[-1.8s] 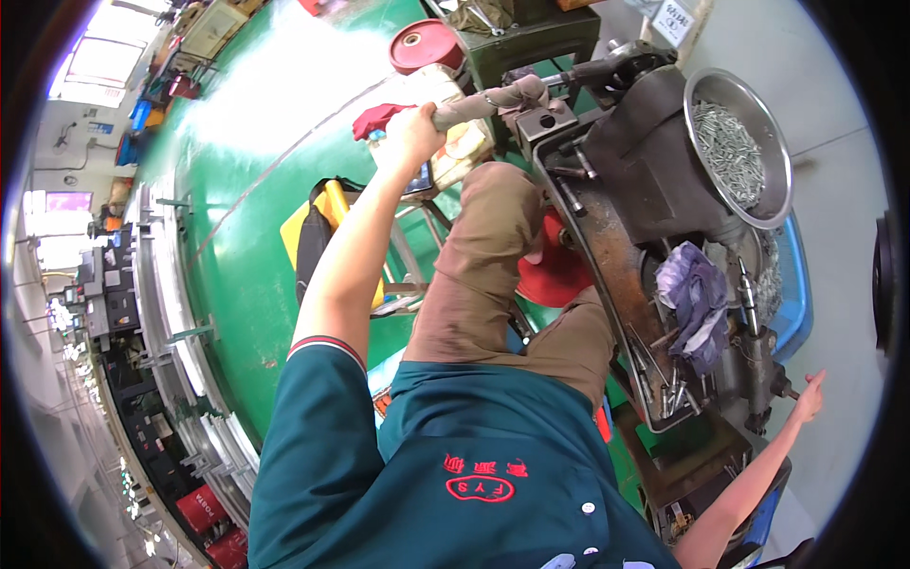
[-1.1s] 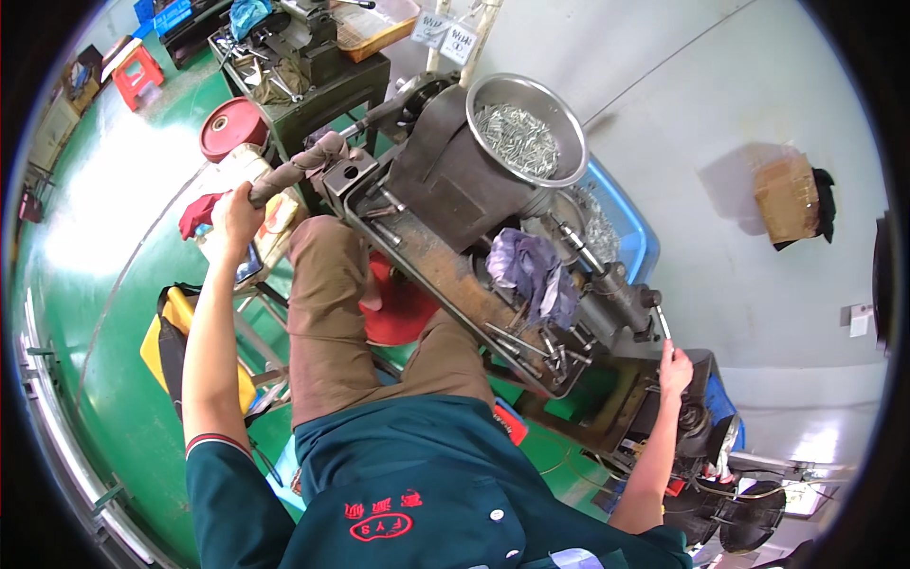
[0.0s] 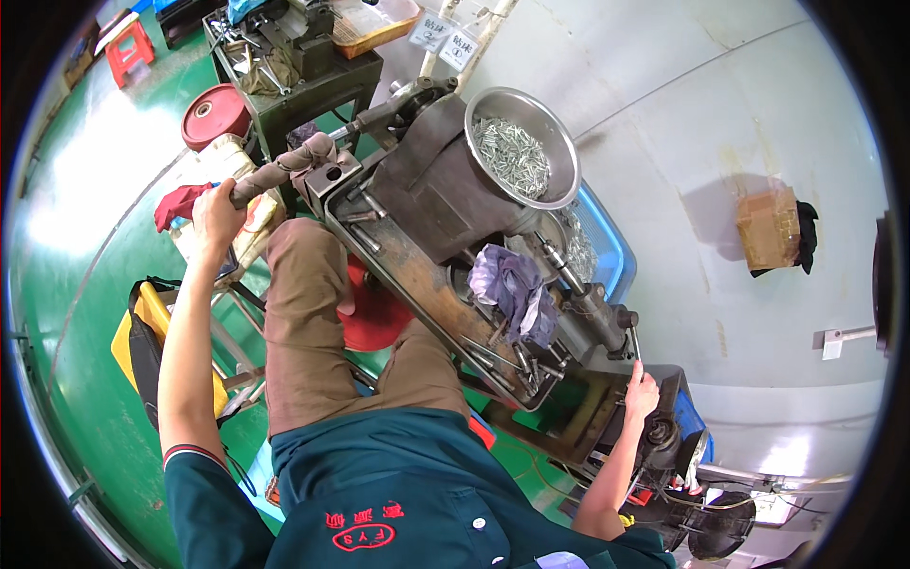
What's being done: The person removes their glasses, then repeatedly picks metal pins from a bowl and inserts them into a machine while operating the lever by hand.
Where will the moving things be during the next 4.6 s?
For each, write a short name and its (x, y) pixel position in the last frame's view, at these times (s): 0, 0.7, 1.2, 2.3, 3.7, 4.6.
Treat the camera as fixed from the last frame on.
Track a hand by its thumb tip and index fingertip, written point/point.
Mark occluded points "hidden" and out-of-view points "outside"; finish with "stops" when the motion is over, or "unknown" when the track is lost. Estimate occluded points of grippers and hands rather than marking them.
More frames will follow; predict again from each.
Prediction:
cloth-wrapped machine lever: (273, 174) (274, 169) (290, 190) (310, 207) hidden (306, 210)
metal feed lever with black knob: (636, 346) (661, 304) stops
left hand: (241, 200)/(232, 192) (233, 201)/(228, 190) (254, 227)/(247, 215) (277, 248)/(266, 241) unknown
right hand: (639, 361)/(637, 383) (616, 264)/(619, 263) (538, 230)/(538, 230) (530, 173)/(537, 170) (535, 233)/(536, 225) (534, 231)/(540, 226)

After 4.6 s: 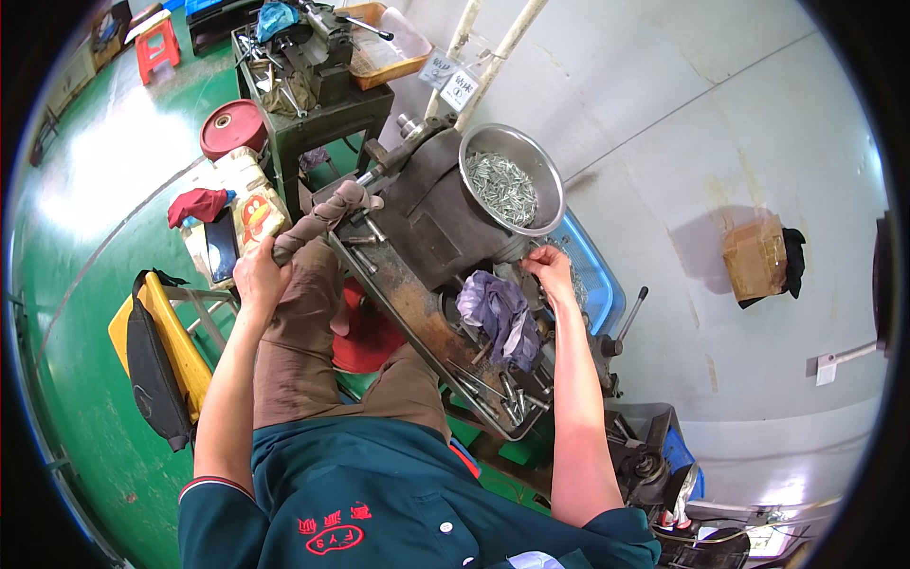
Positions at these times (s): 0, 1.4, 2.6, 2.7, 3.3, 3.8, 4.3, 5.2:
cloth-wrapped machine lever: (313, 225) (285, 186) (284, 189) (284, 189) (284, 188) (307, 220) stops
metal feed lever with black knob: (631, 316) (626, 373) (620, 379) (621, 381) (635, 318) stops
left hand: (280, 259)/(271, 249) (249, 206)/(243, 200) (252, 206)/(243, 204) (253, 206)/(244, 204) (250, 206)/(244, 202) (271, 251)/(265, 240) (279, 262)/(271, 250) (278, 259)/(270, 249)
right hand: (524, 263)/(529, 258) (635, 382)/(637, 392) (622, 395)/(623, 417) (622, 397)/(623, 415) (540, 258)/(540, 256) (523, 268)/(524, 266) (544, 264)/(547, 261) (515, 190)/(517, 190)

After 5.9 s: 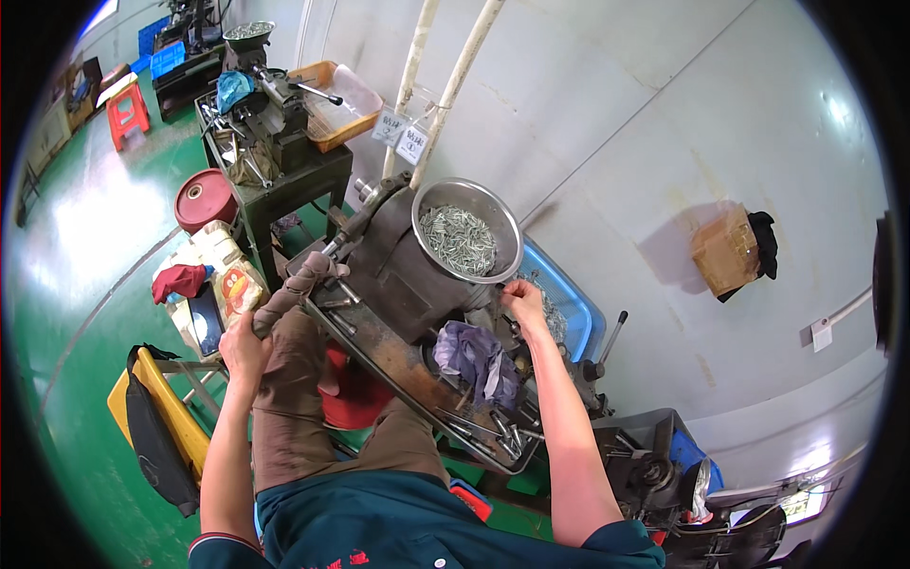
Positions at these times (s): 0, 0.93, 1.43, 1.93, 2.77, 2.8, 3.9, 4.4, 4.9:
cloth-wrapped machine lever: (289, 296) (289, 295) (256, 262) (259, 262) (259, 263) (259, 263) (259, 261) (272, 282) (290, 298)
metal feed lever with black knob: (613, 339) (613, 339) (613, 339) (615, 369) (609, 401) (609, 401) (620, 356) stops
left hand: (260, 333)/(252, 323) (260, 331)/(251, 322) (225, 282)/(218, 278) (227, 283)/(220, 279) (225, 282)/(220, 279) (226, 282)/(220, 279) (230, 285)/(219, 280) (242, 312)/(235, 301) (266, 335)/(255, 328)
right hand: (503, 299)/(505, 293) (491, 307)/(499, 302) (514, 290)/(517, 293) (625, 352)/(627, 357) (613, 415)/(620, 435) (614, 415)/(620, 435) (540, 311)/(541, 306) (500, 305)/(499, 303) (496, 306)/(495, 305)

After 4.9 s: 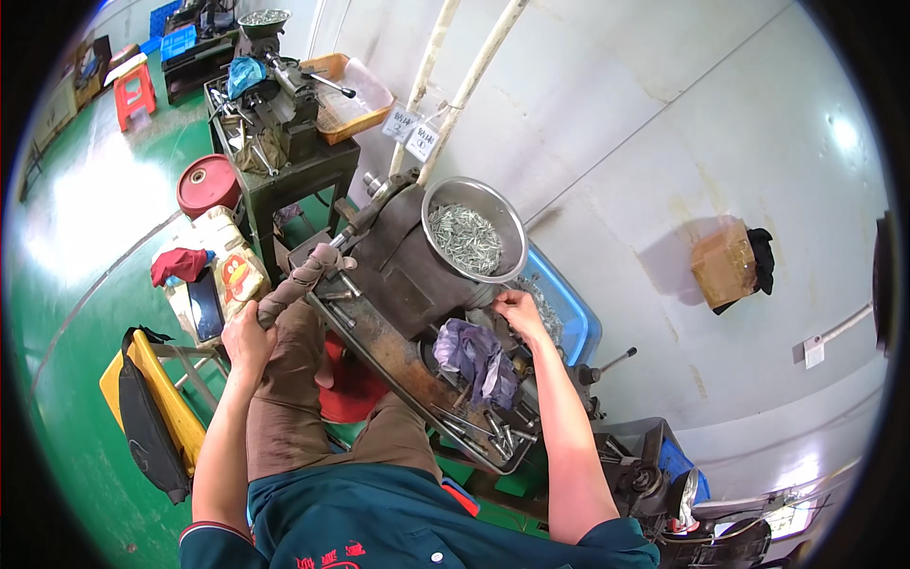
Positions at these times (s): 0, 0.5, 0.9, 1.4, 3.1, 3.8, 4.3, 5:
right hand: (496, 306)/(495, 305) (535, 248)/(542, 242) (470, 245)/(480, 239) (479, 249)/(478, 245) (474, 254)/(471, 247) (472, 255)/(469, 249) (467, 259)/(467, 255) (467, 261)/(466, 257)

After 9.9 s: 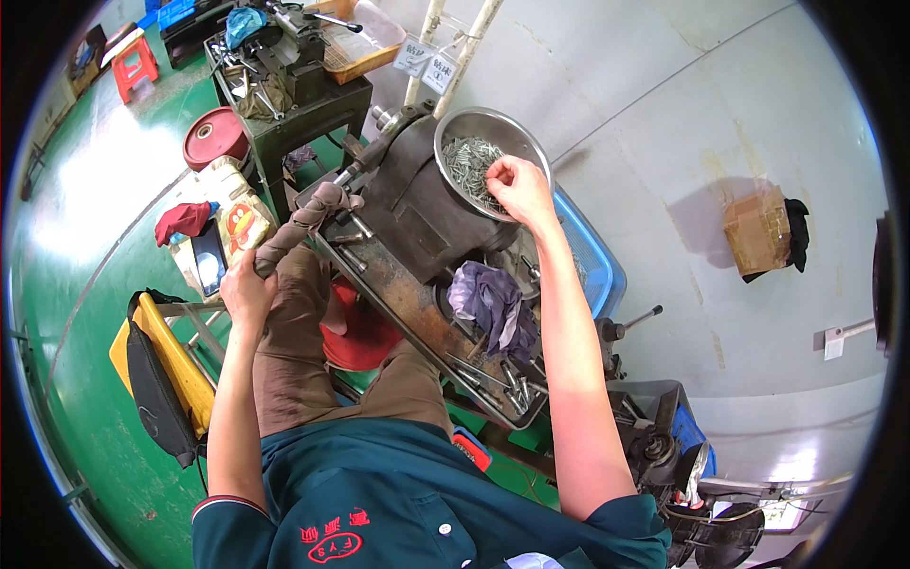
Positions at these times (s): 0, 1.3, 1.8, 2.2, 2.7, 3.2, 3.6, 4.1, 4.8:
small metal pin: hidden hidden hidden hidden hidden (510, 167) (546, 215) (515, 237) (507, 248)

